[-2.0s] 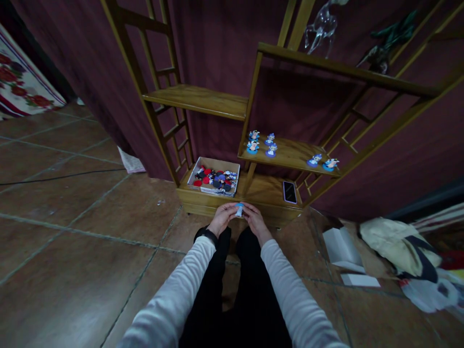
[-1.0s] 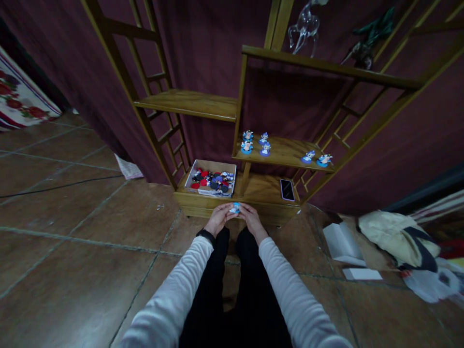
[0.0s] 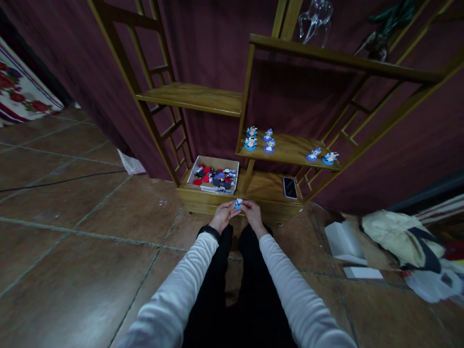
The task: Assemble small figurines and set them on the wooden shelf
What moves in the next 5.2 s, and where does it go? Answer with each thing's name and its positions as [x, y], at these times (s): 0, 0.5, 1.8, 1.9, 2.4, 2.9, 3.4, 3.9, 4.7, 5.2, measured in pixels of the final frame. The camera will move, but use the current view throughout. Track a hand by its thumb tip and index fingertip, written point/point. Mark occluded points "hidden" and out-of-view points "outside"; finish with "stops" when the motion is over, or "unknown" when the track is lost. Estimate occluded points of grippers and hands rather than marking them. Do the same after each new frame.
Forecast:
left hand: [237, 205]/[238, 202] [235, 205]/[236, 201] [240, 214]/[239, 206] [240, 214]/[240, 206] [240, 212]/[240, 206] [241, 209]/[240, 204] [239, 214]/[242, 201] [238, 210]/[241, 197] [239, 209]/[241, 199] [239, 202]/[239, 203]

